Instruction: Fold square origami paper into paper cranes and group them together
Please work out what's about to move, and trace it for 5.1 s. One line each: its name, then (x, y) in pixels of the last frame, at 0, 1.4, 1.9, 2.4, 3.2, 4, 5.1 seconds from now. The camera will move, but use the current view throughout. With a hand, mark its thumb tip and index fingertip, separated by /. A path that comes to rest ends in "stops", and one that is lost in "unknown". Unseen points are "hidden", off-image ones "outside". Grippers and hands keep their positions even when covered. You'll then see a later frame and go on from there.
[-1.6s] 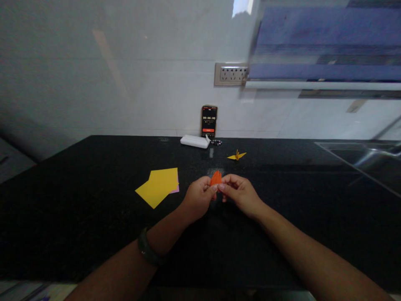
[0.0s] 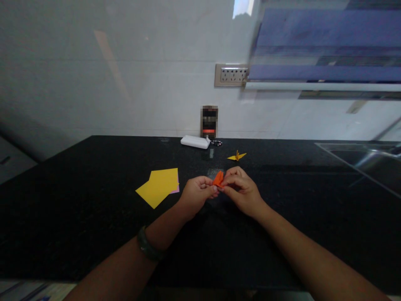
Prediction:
left hand: (220, 188)/(216, 187) (219, 182)/(221, 184) (216, 181)/(218, 175) (217, 179)/(218, 185) (220, 188)/(219, 189) (222, 187)/(221, 184) (222, 184)/(220, 184)
right hand: (221, 187)/(221, 188) (222, 193)/(213, 190) (220, 184)/(219, 175) (219, 184)/(220, 185) (222, 183)/(224, 178) (225, 186)/(218, 187) (219, 186)/(220, 190)

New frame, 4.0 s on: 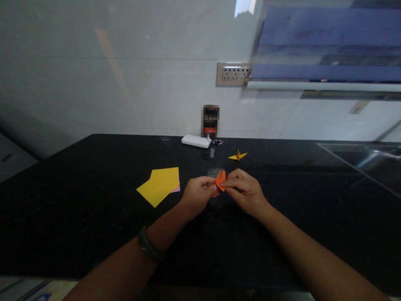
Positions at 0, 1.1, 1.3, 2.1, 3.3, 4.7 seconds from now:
orange paper crane: (221, 181) (219, 182) (219, 183) (220, 183) (220, 192) (219, 195)
left hand: (222, 187)/(222, 184) (222, 184)/(221, 183) (221, 185)/(219, 186) (221, 182)/(221, 181) (222, 183)/(224, 193) (221, 184)/(223, 192)

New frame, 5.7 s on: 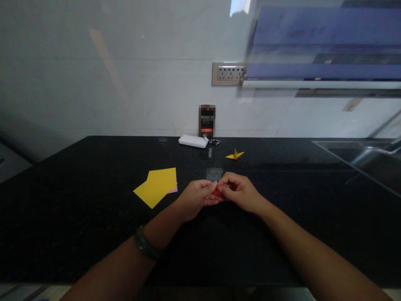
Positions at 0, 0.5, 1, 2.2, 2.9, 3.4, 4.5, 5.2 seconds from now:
orange paper crane: (218, 191) (218, 190) (217, 190) (217, 185) (217, 184) (214, 183) (211, 187) (213, 187)
right hand: (218, 189)/(219, 190) (220, 186)/(219, 187) (221, 185)/(220, 189) (220, 190)/(217, 188) (219, 189)/(217, 189) (221, 183)/(219, 185) (220, 186)/(214, 182) (221, 184)/(216, 183)

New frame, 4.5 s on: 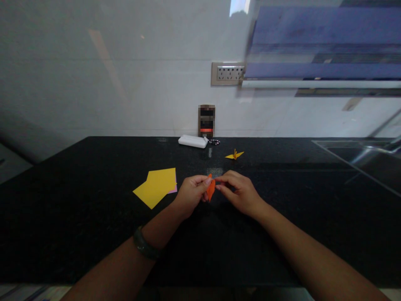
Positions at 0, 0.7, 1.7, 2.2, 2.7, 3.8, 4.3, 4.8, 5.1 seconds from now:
right hand: (219, 186)/(214, 182) (220, 184)/(215, 183) (221, 184)/(216, 184) (221, 185)/(217, 185) (220, 186)/(216, 186) (221, 183)/(219, 189) (223, 178)/(222, 185) (217, 179)/(214, 188) (217, 182)/(216, 179)

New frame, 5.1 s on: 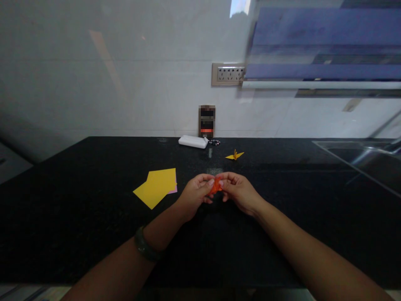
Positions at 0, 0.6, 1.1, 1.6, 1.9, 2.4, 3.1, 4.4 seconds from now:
orange paper crane: (216, 185) (217, 183) (217, 183) (218, 182) (218, 182) (218, 184) (257, 151) (246, 156)
left hand: (216, 181)/(215, 180) (212, 180)/(209, 176) (211, 180)/(208, 177) (212, 180)/(208, 177) (211, 179)/(208, 177) (210, 181)/(208, 179) stops
right hand: (217, 183)/(216, 179) (221, 178)/(222, 175) (222, 177)/(223, 175) (223, 177)/(224, 174) (223, 177)/(225, 175) (224, 177)/(227, 181) (265, 153)/(262, 150) (261, 149)/(259, 151)

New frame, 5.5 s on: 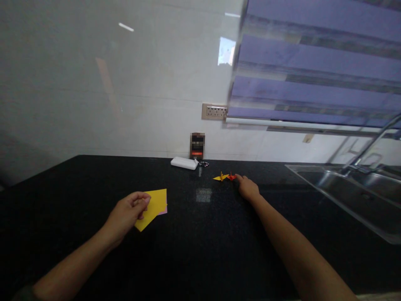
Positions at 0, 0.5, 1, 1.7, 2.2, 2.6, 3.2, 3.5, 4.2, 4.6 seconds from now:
yellow origami paper sheet: (142, 220) (140, 215) (146, 209) (184, 219) (201, 183) (189, 188) (193, 199) (192, 200) (188, 198) (187, 196)
left hand: (152, 199)/(151, 199) (144, 228)/(148, 206) (141, 217)/(138, 219) (171, 203)/(174, 195) (193, 183)/(189, 180) (196, 191)/(189, 179) (199, 194)/(200, 190) (197, 192)/(198, 190) (190, 187)/(189, 187) (193, 191)/(192, 191)
right hand: (240, 182)/(235, 175) (224, 185)/(221, 177) (179, 207)/(176, 203) (193, 211)/(188, 208) (206, 182)/(205, 185) (194, 199)/(192, 204) (197, 198)/(200, 208) (196, 198)/(201, 211) (196, 203)/(198, 206) (197, 201)/(198, 209)

